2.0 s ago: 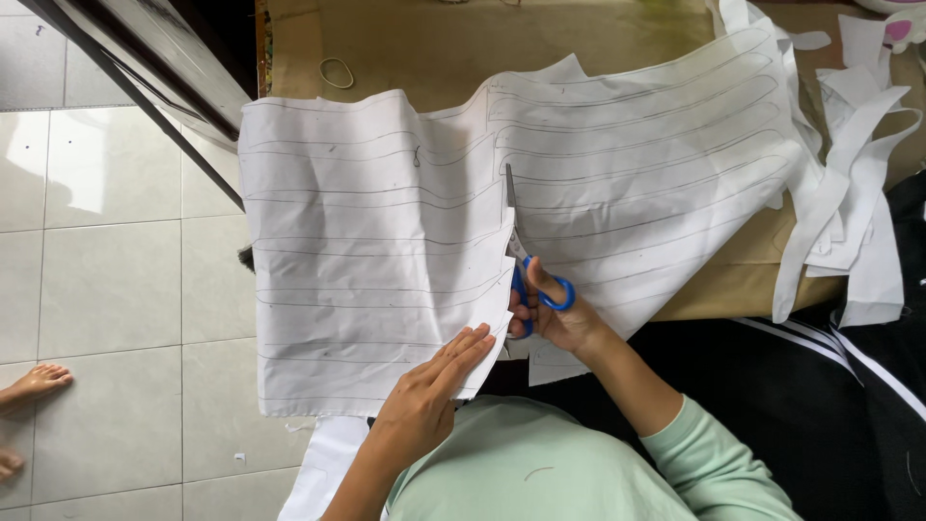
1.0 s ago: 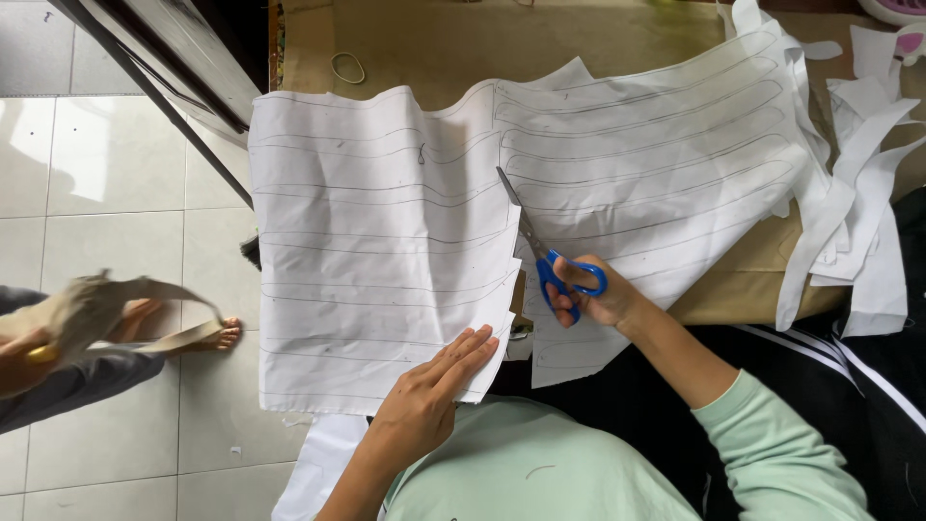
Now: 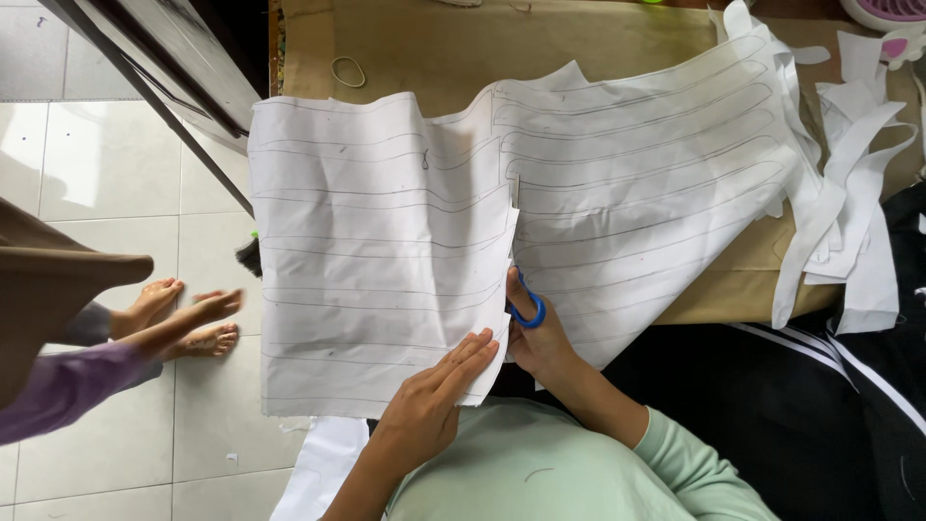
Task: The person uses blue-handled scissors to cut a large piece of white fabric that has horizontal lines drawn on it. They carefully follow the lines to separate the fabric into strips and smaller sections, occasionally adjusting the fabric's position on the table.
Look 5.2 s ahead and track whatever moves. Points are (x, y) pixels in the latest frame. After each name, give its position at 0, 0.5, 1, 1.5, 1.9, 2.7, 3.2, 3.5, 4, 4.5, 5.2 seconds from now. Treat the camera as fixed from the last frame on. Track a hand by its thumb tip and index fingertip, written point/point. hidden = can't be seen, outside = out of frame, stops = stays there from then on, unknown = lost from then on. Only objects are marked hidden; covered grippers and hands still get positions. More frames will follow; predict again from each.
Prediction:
blue-handled scissors: (517, 281) (515, 276) (512, 278) (508, 288) (509, 284) (582, 247) (567, 209) (560, 198) (562, 197) (553, 206) (563, 198)
left hand: (441, 387)/(493, 347) (436, 391)/(492, 349) (434, 393)/(492, 352) (433, 395)/(490, 352) (435, 395)/(491, 353) (428, 405)/(490, 357) (426, 403)/(488, 364) (429, 404)/(492, 367) (423, 406)/(489, 363) stops
right hand: (511, 269)/(478, 280) (505, 280)/(479, 310) (502, 284)/(477, 312) (498, 294)/(482, 322) (497, 293)/(481, 318) (610, 252)/(617, 283) (602, 207)/(603, 238) (582, 215)/(601, 218) (600, 198)/(598, 222) (589, 203)/(587, 239) (604, 193)/(597, 227)

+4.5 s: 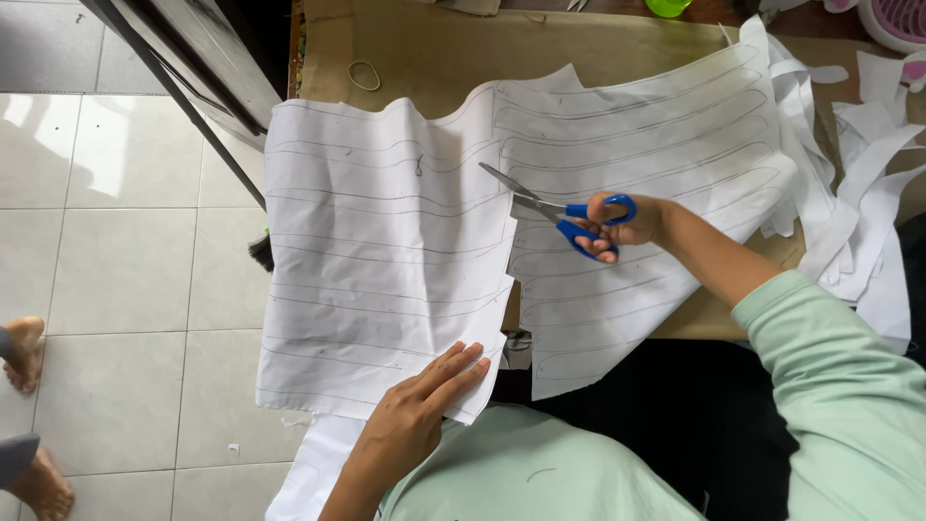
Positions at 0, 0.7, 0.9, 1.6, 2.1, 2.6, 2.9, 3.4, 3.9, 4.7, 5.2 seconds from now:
blue-handled scissors: (558, 214) (569, 207) (569, 206) (574, 208) (549, 232) (540, 238) (537, 245) (517, 258) (519, 263) (515, 268) (516, 260)
white lined fabric, tapered piece: (634, 188) (638, 190) (638, 189) (638, 190) (631, 194) (625, 197) (629, 198) (627, 197) (620, 199) stops
white lined fabric, rectangular piece: (388, 258) (392, 257) (390, 258) (391, 258) (389, 261) (385, 266) (387, 266) (387, 272) (385, 276) stops
left hand: (419, 402)/(484, 366) (418, 407)/(488, 368) (417, 408)/(486, 368) (420, 404)/(483, 371) (417, 411)/(486, 372) (411, 416)/(483, 373) (407, 423)/(481, 374) (413, 424)/(484, 377) (416, 420)/(482, 384) (421, 419)/(482, 387) (419, 425)/(484, 391)
right hand: (594, 212)/(591, 248) (609, 203)/(602, 237) (607, 203)/(605, 234) (604, 219)/(617, 231) (570, 240)/(568, 263) (562, 244)/(561, 276) (563, 247)/(550, 285) (524, 258)/(506, 297) (521, 265)/(520, 305) (502, 288)/(516, 313) (503, 279)/(516, 304)

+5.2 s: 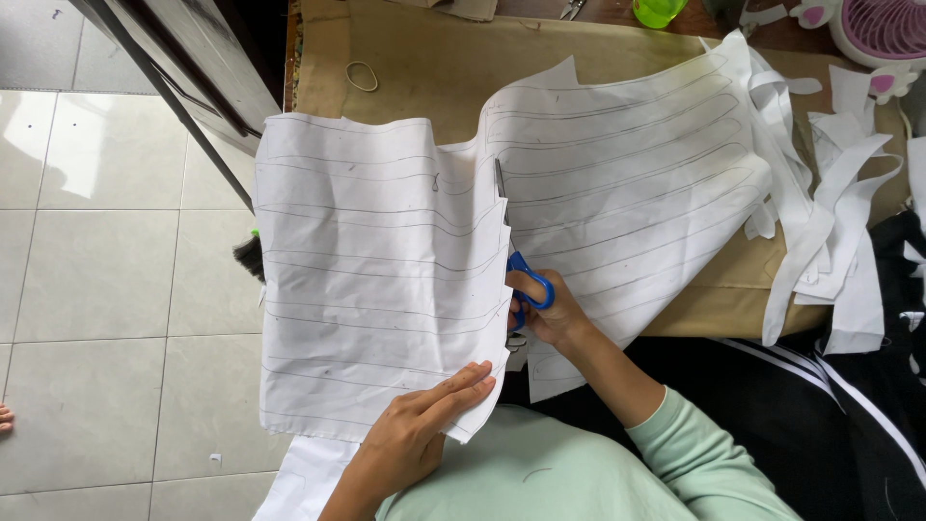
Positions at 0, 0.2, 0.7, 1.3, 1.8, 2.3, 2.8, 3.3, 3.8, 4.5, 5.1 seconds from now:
blue-handled scissors: (514, 258) (513, 259) (512, 261) (513, 255) (511, 254) (512, 257) (536, 263) (583, 242) (575, 199) (548, 193) (543, 190)
white lined fabric, tapered piece: (613, 200) (612, 201) (611, 201) (611, 202) (612, 202) (613, 202) (623, 206) (633, 204) (629, 197) (620, 203) (620, 203)
left hand: (421, 422)/(488, 385) (419, 424)/(488, 386) (418, 428)/(487, 390) (419, 431)/(491, 391) (422, 428)/(491, 391) (421, 427)/(493, 391) (391, 439)/(463, 401) (417, 426)/(477, 406) (420, 427)/(474, 413) (491, 308)/(478, 267) (490, 319)/(478, 262)
right hand: (501, 277)/(514, 301) (498, 276)/(511, 302) (499, 282)/(515, 306) (494, 268)/(504, 292) (492, 264)/(501, 288) (490, 271)/(499, 292) (540, 283)/(538, 290) (588, 261)/(601, 281) (601, 206)/(609, 235) (555, 197)/(569, 223) (557, 194)/(568, 221)

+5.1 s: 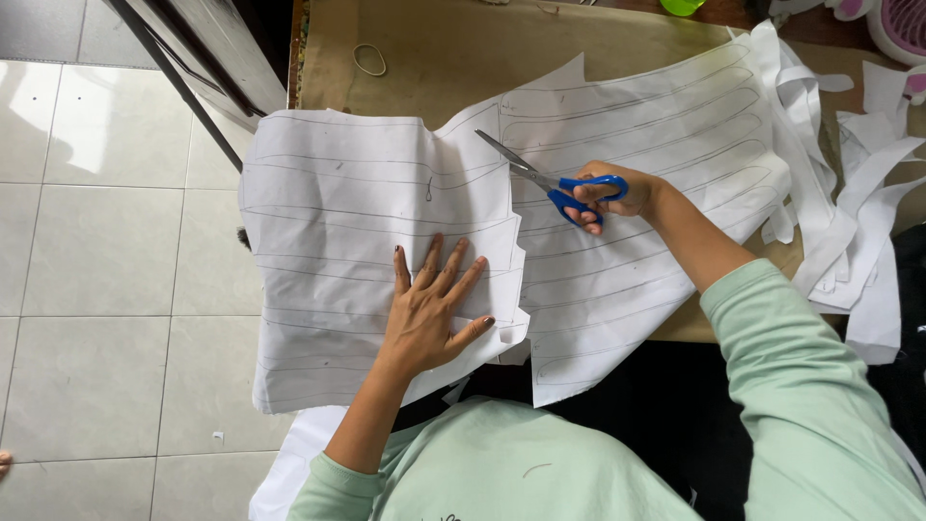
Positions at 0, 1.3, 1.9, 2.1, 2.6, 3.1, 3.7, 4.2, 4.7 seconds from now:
blue-handled scissors: (554, 187) (535, 209) (536, 218) (537, 223) (540, 236) (538, 252) (533, 259) stops
white lined fabric, rectangular piece: (382, 258) (380, 260) (394, 265) (396, 266) (393, 272) stops
left hand: (495, 320)/(485, 260) (490, 317)/(485, 262) (497, 124)/(490, 100) (486, 132)/(478, 138) (492, 143)/(481, 152) (494, 146)/(485, 156) (492, 151)/(481, 165) (494, 160)/(481, 171) (494, 168)/(481, 180)
right hand: (569, 192)/(578, 219) (538, 208)/(542, 245) (546, 219)/(538, 253) (545, 230)/(538, 257) (538, 250)/(542, 279) (518, 262)/(532, 288) (509, 270)/(527, 297) stops

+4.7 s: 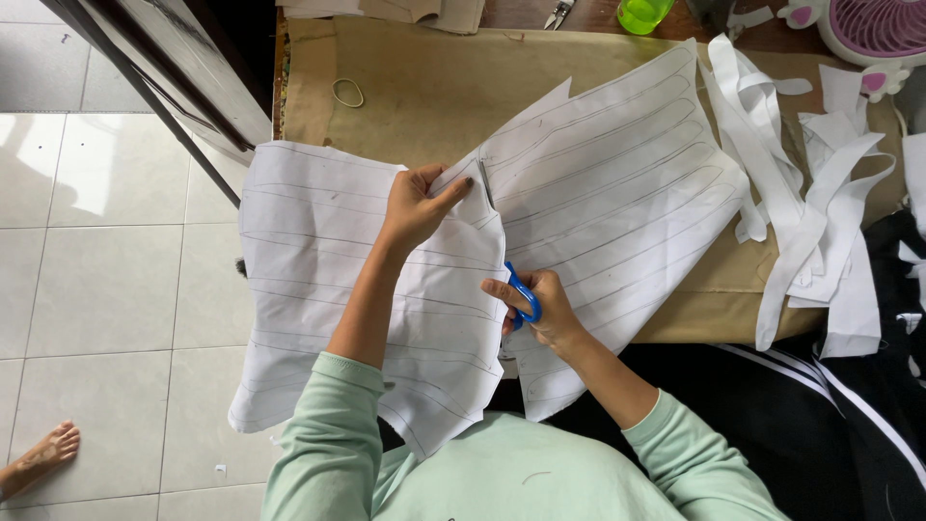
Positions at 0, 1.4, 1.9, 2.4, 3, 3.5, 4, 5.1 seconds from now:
blue-handled scissors: (509, 269) (697, 234) (690, 74) outside outside outside (904, 298) (696, 290)
white lined fabric, tapered piece: (606, 214) (587, 216) (576, 172) (652, 88) (734, 198) (733, 251) (702, 253) (532, 256)
white lined fabric, rectangular piece: (375, 294) (368, 295) (367, 291) (351, 271) (326, 66) (315, 47) (360, 0) (336, 33)
left hand: (468, 184)/(456, 196) (418, 282)/(425, 275) (414, 278)/(425, 275) (326, 199)/(335, 194) outside (358, 82)/(366, 77) outside (423, 294)/(420, 268)
right hand: (485, 282)/(505, 305) (660, 259)/(687, 262) (667, 66)/(679, 64) outside/(893, 11) (899, 173)/outside (879, 265)/(904, 272) (826, 291)/(846, 286) (663, 357)/(663, 295)

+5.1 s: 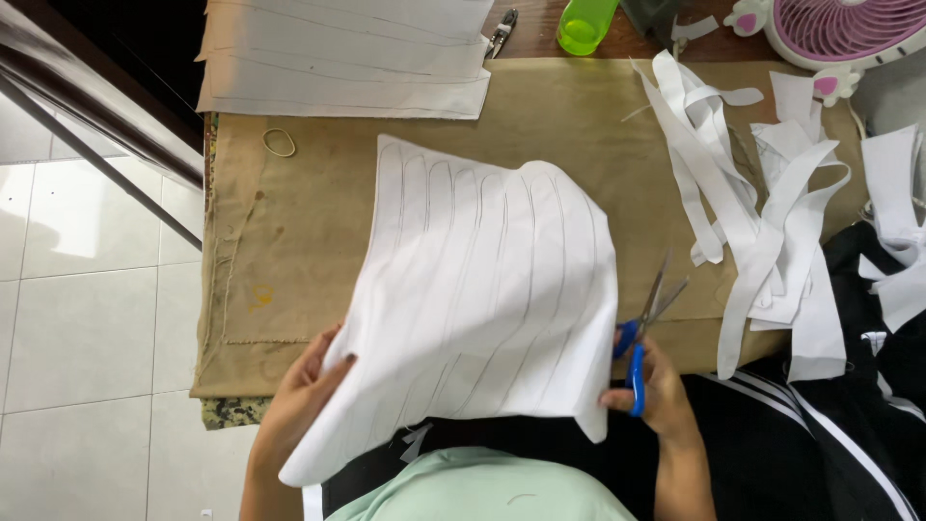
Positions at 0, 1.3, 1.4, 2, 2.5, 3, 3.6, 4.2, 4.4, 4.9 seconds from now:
blue-handled scissors: (641, 327) (689, 145) (659, 158) (673, 192) (545, 397) (527, 472) (551, 458) (521, 481) (507, 474) (500, 475)
white lined fabric, tapered piece: (477, 297) (492, 200) (482, 203) (480, 211) (484, 239) (498, 272) (503, 288) (498, 292) (498, 294) (502, 299)
left hand: (351, 355)/(353, 324) (379, 258)/(340, 213) (386, 274)/(343, 230) (390, 309)/(352, 276) (430, 373)/(428, 346) (421, 394)/(402, 379) (459, 396)/(459, 387) (456, 405)/(462, 411) (462, 406)/(465, 415) (467, 409)/(469, 418)
right hand: (609, 401)/(612, 331) (645, 174)/(666, 167) (621, 193)/(645, 191) (637, 230)/(667, 226) (541, 441)/(546, 421) (531, 511)/(537, 503) (545, 510)/(547, 500) outside/(524, 516) outside/(508, 516) (487, 515)/(497, 517)

